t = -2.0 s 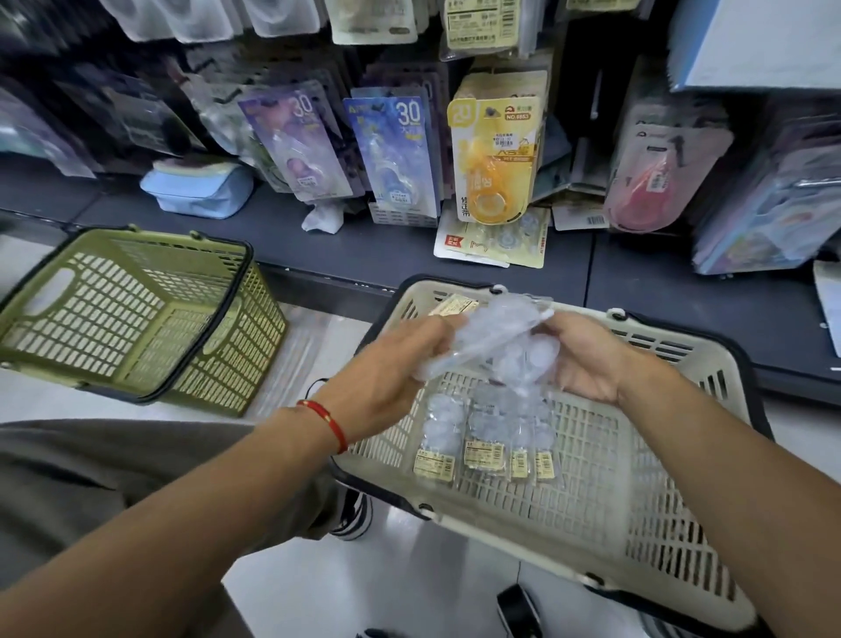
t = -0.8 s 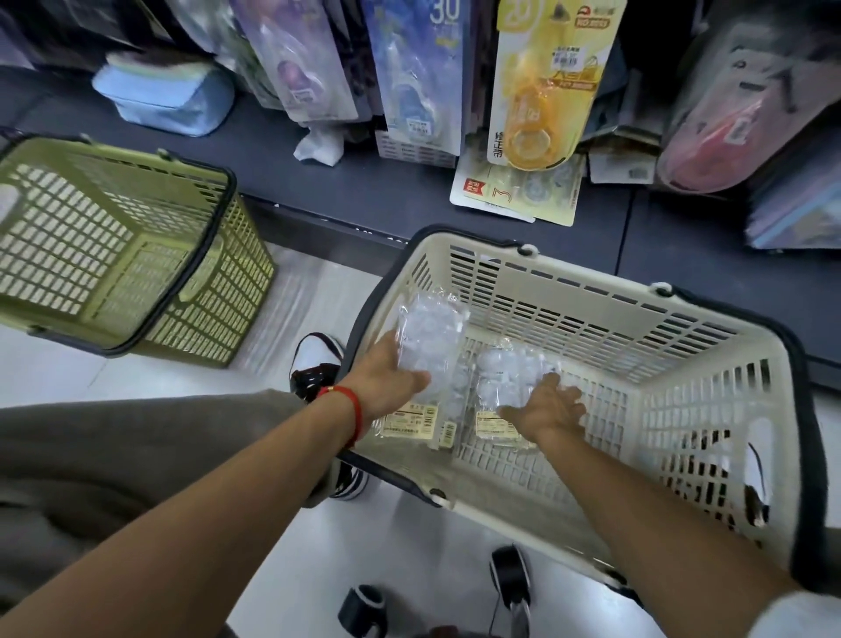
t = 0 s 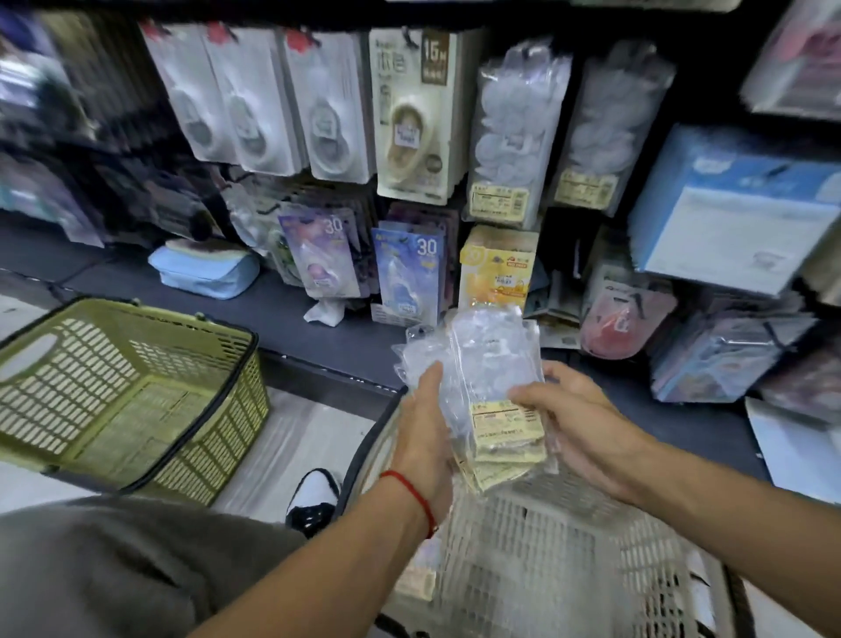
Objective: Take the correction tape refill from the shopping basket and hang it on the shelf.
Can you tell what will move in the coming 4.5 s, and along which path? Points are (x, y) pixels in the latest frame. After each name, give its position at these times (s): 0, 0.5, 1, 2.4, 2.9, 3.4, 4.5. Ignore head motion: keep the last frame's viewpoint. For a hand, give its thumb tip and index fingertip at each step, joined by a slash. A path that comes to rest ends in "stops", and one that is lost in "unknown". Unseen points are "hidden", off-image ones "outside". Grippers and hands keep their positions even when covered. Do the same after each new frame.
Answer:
bunch of clear correction tape refill packs with yellow labels: (436, 388) (459, 249) (459, 244) (468, 266) (481, 270) (473, 251) (479, 218)
bunch of clear correction tape refill packs with yellow labels: (499, 392) (565, 149) (633, 108) (652, 98) outside outside hidden
clear correction tape refill packs with yellow labels: hidden hidden hidden hidden hidden (560, 254) (580, 239)
left hand: (444, 363)/(462, 377) (496, 164)/(463, 180) (493, 125)/(425, 141) (483, 145)/(465, 142) (515, 144)/(483, 168) (488, 163)/(485, 170) (502, 150)/(494, 163)
right hand: (507, 397)/(509, 377) (544, 180)/(544, 168) (635, 140)/(623, 133) (644, 131)/(648, 127) (558, 180)/(570, 165) (600, 162)/(608, 157) (614, 136)/(617, 171)

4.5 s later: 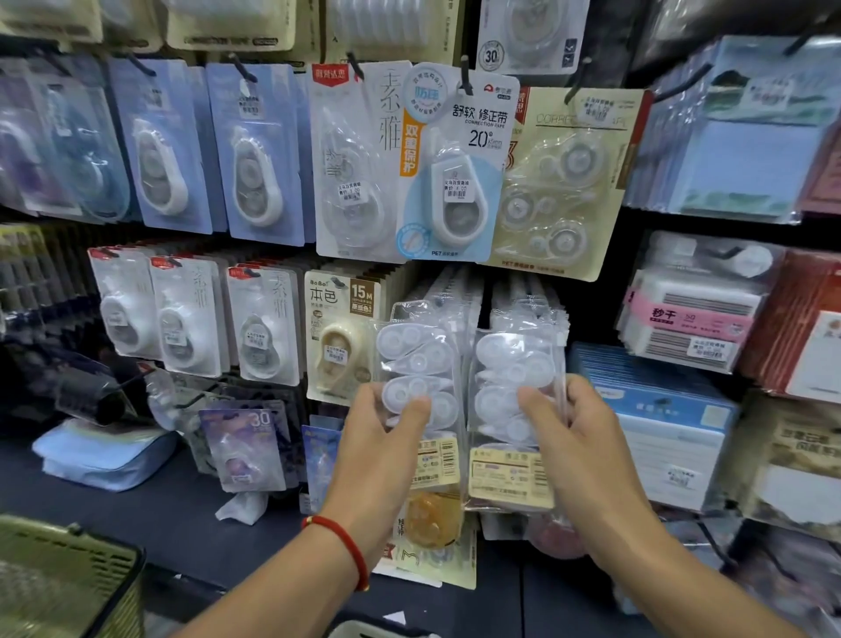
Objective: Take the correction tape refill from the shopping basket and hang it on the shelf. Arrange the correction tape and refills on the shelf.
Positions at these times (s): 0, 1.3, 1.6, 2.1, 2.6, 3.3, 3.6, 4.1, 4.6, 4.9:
bunch of clear correction tape refill packs with yellow labels: (418, 395) (435, 360) stops
clear correction tape refill packs with yellow labels: (515, 414) (520, 408) (522, 364) (523, 365) (523, 365) (523, 365) (523, 365) hidden hidden hidden
single clear correction tape refill pack with yellow label: hidden hidden hidden hidden outside outside (482, 546) (534, 399) (521, 373) (528, 369)
left hand: (422, 383)/(415, 391) (477, 457)/(477, 388) (443, 443)/(466, 372) (356, 560)/(393, 509) outside outside/(342, 631) (459, 514)/(454, 497) (511, 403)/(496, 344) (493, 414)/(487, 344) (517, 404)/(483, 326)
right hand: (520, 380)/(527, 410) (544, 368)/(538, 384) (505, 424)/(507, 374) (458, 547)/(442, 521) outside outside (491, 496)/(486, 517) (556, 344)/(546, 383) (532, 419)/(530, 380) (543, 400)/(579, 348)

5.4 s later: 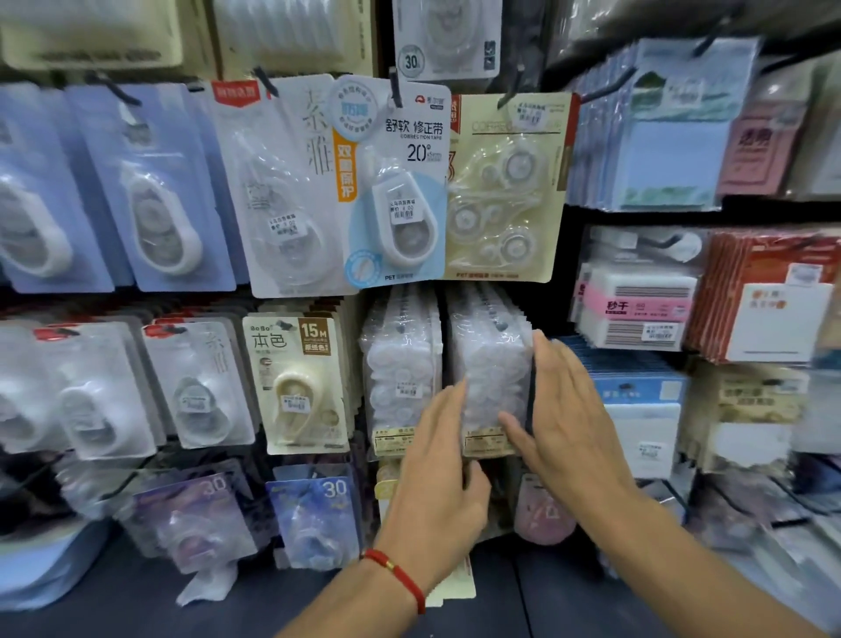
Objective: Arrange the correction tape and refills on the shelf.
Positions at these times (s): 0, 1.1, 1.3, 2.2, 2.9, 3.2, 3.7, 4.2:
left hand: (471, 457)/(466, 372) (312, 445)/(318, 363) (302, 442)/(302, 359) (179, 435)/(166, 357) (107, 429)/(63, 355) (75, 434)/(58, 364) (64, 433)/(41, 365) (8, 436)/(1, 363)
right hand: (503, 409)/(540, 331) (490, 437)/(499, 349) (485, 437)/(500, 351) (222, 447)/(206, 368) (134, 446)/(108, 361) (153, 426)/(115, 351) (133, 428)/(108, 353) (132, 440)/(86, 366)

